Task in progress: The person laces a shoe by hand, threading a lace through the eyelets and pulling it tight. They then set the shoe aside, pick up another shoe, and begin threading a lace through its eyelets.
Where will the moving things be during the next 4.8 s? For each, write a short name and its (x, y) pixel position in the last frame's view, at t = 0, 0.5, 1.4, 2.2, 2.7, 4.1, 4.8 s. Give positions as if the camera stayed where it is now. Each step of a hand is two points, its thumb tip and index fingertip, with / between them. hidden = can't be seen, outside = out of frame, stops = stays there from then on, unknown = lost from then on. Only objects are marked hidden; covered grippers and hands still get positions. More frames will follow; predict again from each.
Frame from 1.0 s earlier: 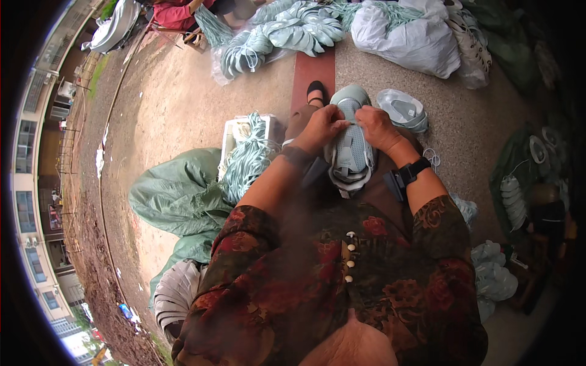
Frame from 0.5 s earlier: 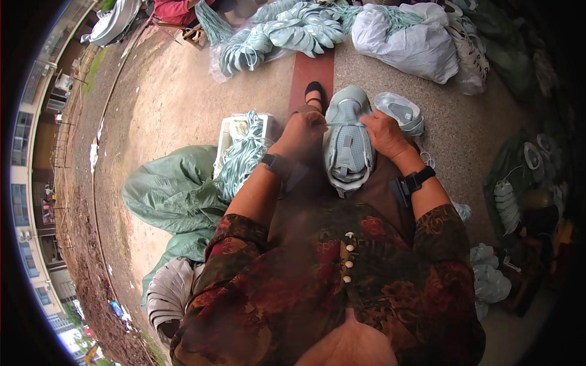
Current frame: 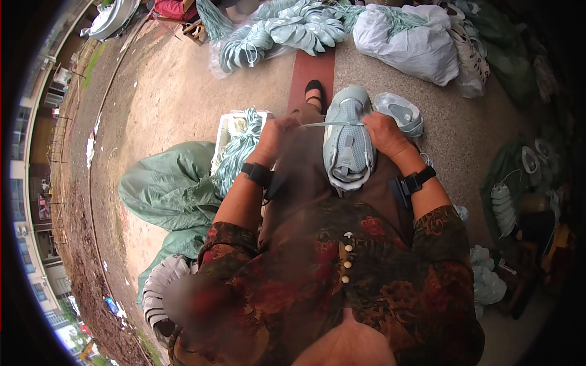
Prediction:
light blue sneaker: (349, 141) (349, 140) (348, 138) (343, 135) (346, 140) (343, 122) (348, 138)
light blue shoelace: (330, 124) (339, 125) (349, 125) (304, 131) (311, 135) (296, 139) (314, 131)
left hand: (297, 125)/(294, 126) (314, 125)/(315, 116) (191, 148)/(191, 146) (205, 182)/(203, 189) (266, 169)/(265, 172) (358, 140)/(356, 136) (300, 134)/(304, 134)
right hand: (368, 124)/(368, 125) (367, 124)/(365, 125) (541, 192)/(543, 192) (371, 129)/(376, 133) (362, 122)/(362, 122) (361, 130)/(358, 128) (351, 133)/(350, 131)

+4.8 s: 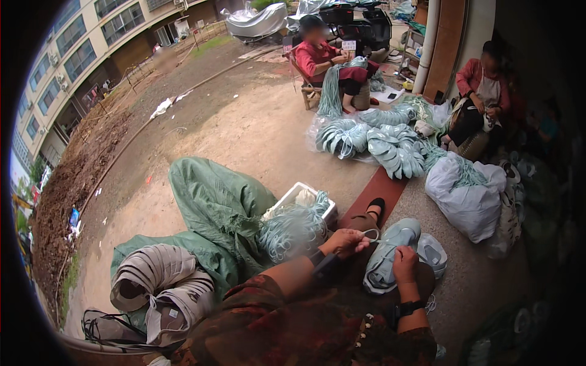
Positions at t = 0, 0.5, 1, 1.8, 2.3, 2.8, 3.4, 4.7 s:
light blue sneaker: (390, 255) (391, 253) (393, 256) (400, 246) (399, 252) (396, 257) (396, 254) (400, 260)
light blue shoelace: (374, 238) (385, 241) (393, 242) (361, 232) (360, 232) (406, 247) (418, 250) (408, 252)
left hand: (364, 234)/(365, 236) (386, 241)/(383, 244) (394, 238)/(392, 237) (396, 251)/(393, 249) (392, 248)/(391, 246) (386, 246)/(386, 244) (389, 273)/(393, 271) (406, 250)/(406, 252)
right hand: (397, 252)/(397, 250) (395, 252)/(399, 248) (393, 255)/(399, 245) (402, 249)/(401, 245) (396, 249)/(399, 249) (458, 260)/(458, 258) (443, 256)/(443, 248) (407, 255)/(405, 258)

